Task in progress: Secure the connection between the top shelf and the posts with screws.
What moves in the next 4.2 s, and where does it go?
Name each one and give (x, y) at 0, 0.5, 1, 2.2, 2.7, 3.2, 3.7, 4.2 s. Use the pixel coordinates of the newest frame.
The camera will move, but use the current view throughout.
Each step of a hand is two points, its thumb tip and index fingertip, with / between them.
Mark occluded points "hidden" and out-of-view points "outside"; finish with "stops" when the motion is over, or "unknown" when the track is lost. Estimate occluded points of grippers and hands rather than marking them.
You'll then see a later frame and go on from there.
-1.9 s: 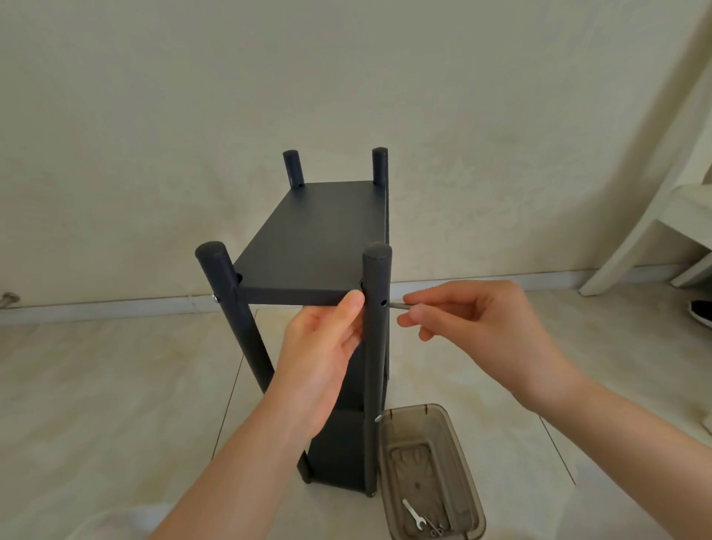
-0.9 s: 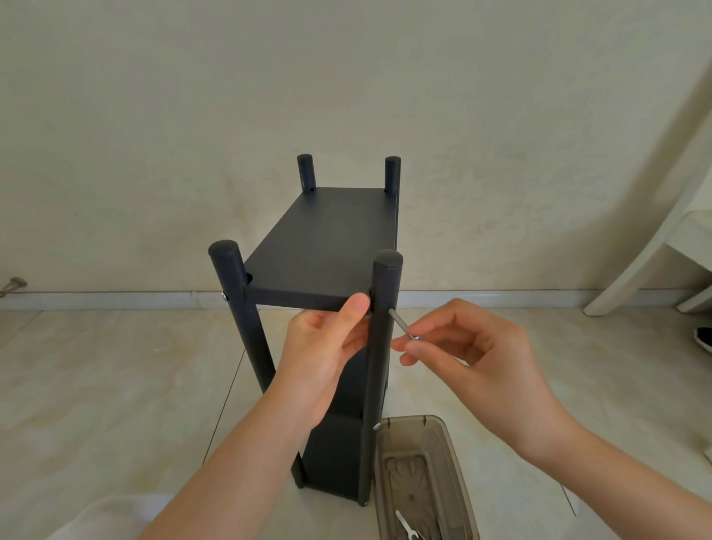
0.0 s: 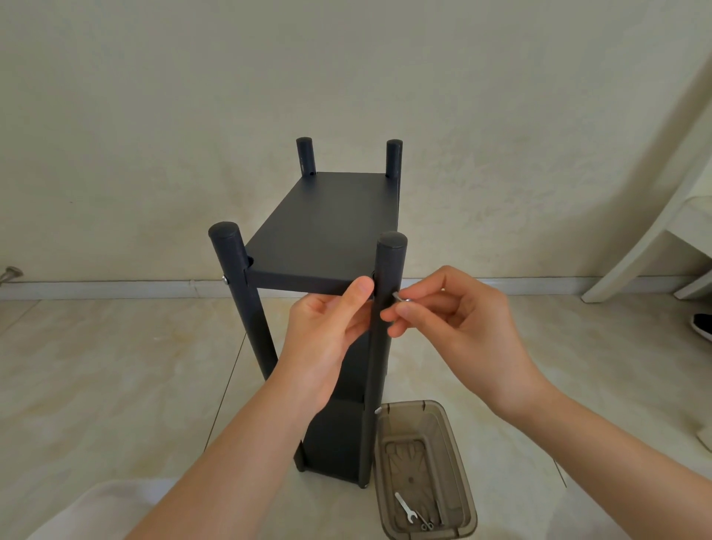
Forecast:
black three-tier shelf rack: (329, 275) (331, 274) (329, 276) (325, 276) (325, 278) (325, 279) (352, 302) (351, 308)
left hand: (369, 276)/(384, 279) (371, 278)/(384, 279) (369, 281)/(382, 278) (367, 277)/(375, 276) (367, 277)/(374, 274) (370, 275)/(376, 296) (392, 290)/(363, 268) (392, 290)/(373, 259)
right hand: (396, 303)/(402, 301) (395, 302)/(402, 300) (391, 299)/(399, 295) (401, 299)/(399, 302) (397, 293)/(406, 295) (388, 295)/(379, 257) (391, 287)/(377, 262) (381, 261)/(365, 271)

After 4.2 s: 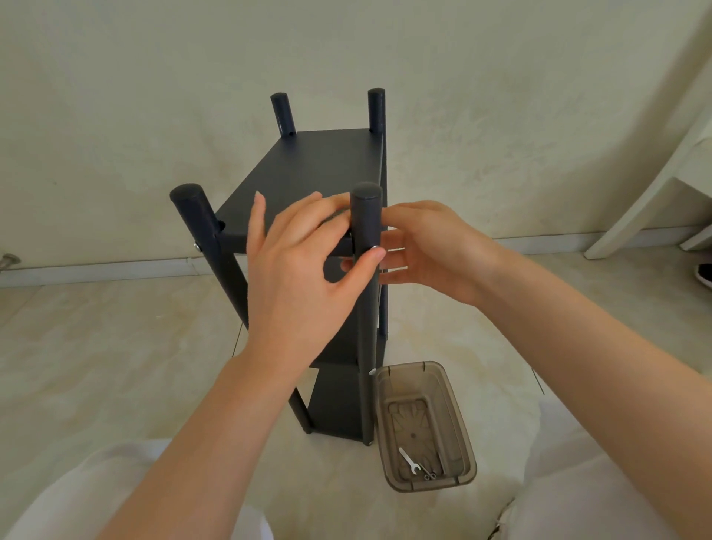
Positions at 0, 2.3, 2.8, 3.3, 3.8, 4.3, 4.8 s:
black three-tier shelf rack: (336, 267) (345, 271) (351, 269) (294, 187) (254, 179) (251, 306) (217, 295)
left hand: (376, 245)/(356, 214) (362, 239)/(344, 226) (381, 237)/(359, 220) (364, 236)/(342, 213) (317, 224)/(304, 205) (235, 240)/(240, 234) (127, 259)/(131, 248)
right hand: (366, 217)/(350, 229) (421, 445)/(421, 450) (398, 411)/(399, 406) (398, 311)/(386, 320) (345, 298)/(336, 303) (296, 313)/(279, 335) (243, 308)/(239, 331)

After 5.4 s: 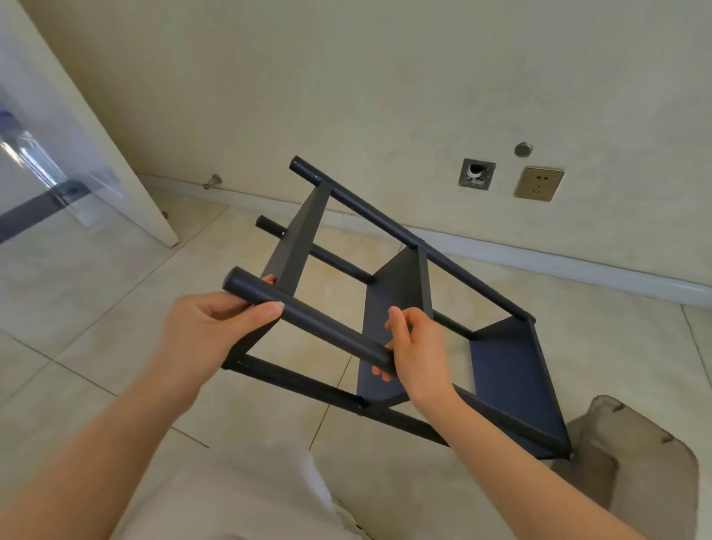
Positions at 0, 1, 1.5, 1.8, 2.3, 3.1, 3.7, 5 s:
black three-tier shelf rack: (389, 301) (410, 337) (409, 348) (412, 351) (406, 343) (411, 346) (417, 346) (420, 345)
silver screw: hidden (315, 395) (317, 415) (318, 418) (317, 409) (316, 422) stops
small metal nut: hidden hidden hidden hidden (365, 387) (335, 393) hidden hidden
left hand: (273, 308)/(280, 301) (311, 396)/(313, 383) (316, 415)/(317, 401) (315, 421)/(313, 397) (320, 411)/(325, 362) (321, 418)/(330, 374) stops
right hand: (391, 311)/(386, 326) (395, 366)/(395, 374) (390, 376)/(394, 388) (383, 388)/(389, 401) (360, 389)/(354, 385) (335, 389)/(331, 390) (323, 400)/(325, 406) (320, 414)/(328, 414)

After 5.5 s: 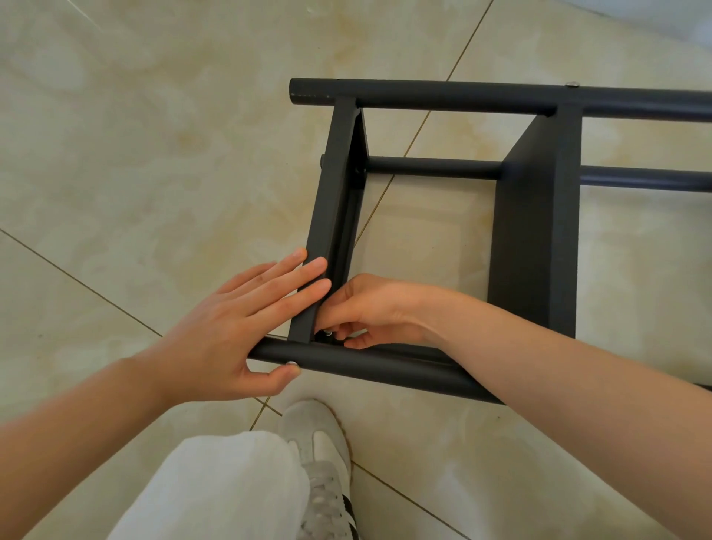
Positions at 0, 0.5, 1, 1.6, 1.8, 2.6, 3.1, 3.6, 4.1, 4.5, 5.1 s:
left hand: (303, 353)/(324, 275) (303, 353)/(325, 274) (307, 353)/(325, 275) (307, 354)/(325, 276) (306, 354)/(324, 276) (306, 355)/(324, 276) (307, 354)/(323, 277) (307, 354)/(324, 276) (307, 354)/(323, 277) (308, 353)/(323, 276) (303, 361)/(308, 286)

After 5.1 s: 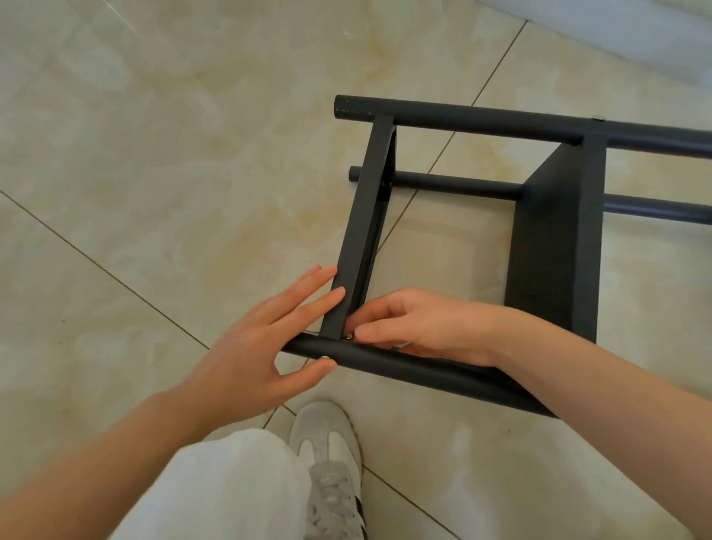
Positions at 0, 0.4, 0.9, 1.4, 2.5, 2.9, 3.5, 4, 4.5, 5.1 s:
black three-tier shelf rack: (554, 247) (560, 257) (577, 255) (666, 207) hidden hidden hidden hidden hidden hidden
left hand: (334, 357)/(342, 287) (337, 359)/(324, 301) (328, 338)/(322, 283) (337, 256)/(342, 208) unknown
right hand: (350, 332)/(337, 333) (363, 351)/(347, 340) (379, 353)/(354, 323) (435, 302)/(411, 270) unknown

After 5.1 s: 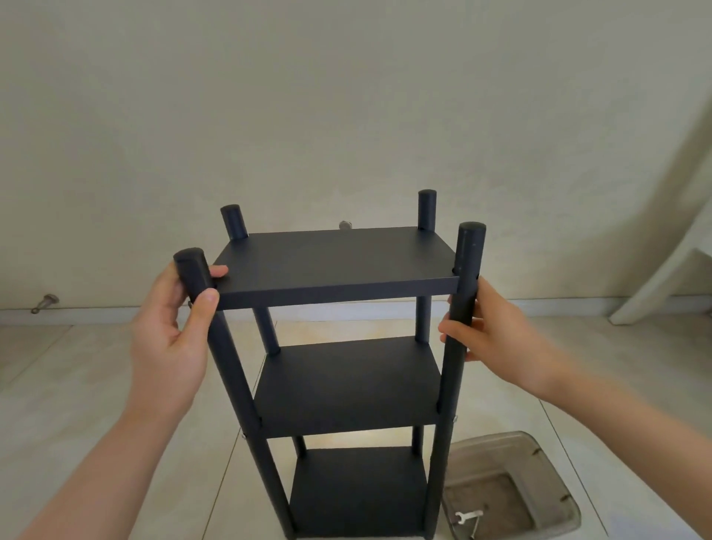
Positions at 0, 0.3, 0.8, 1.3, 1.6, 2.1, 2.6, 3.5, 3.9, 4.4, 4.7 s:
black three-tier shelf rack: (347, 384) (373, 368) (359, 364) (374, 360) (402, 373) (347, 346) (349, 349) (353, 351) (361, 350) stops
translucent brown plastic bin: (506, 490) (506, 490) (506, 490) (506, 490) (506, 490) (506, 490) (506, 490) (506, 490) (513, 484) (480, 489) (485, 512)
left hand: (207, 291)/(215, 267) (244, 280)/(247, 250) (234, 268)/(240, 240) (327, 302)/(329, 319) (416, 305)/(416, 309) (454, 298)/(461, 297) (457, 309)/(463, 306) (459, 314)/(460, 300) (461, 317)/(465, 309) stops
right hand: (439, 321)/(446, 299) (464, 322)/(472, 301) (436, 344)/(448, 320) (437, 342)/(444, 332) (449, 351)/(442, 340) (458, 359)/(466, 366) (461, 362)/(455, 362) (470, 431)/(489, 434) (457, 515)/(466, 509) outside outside

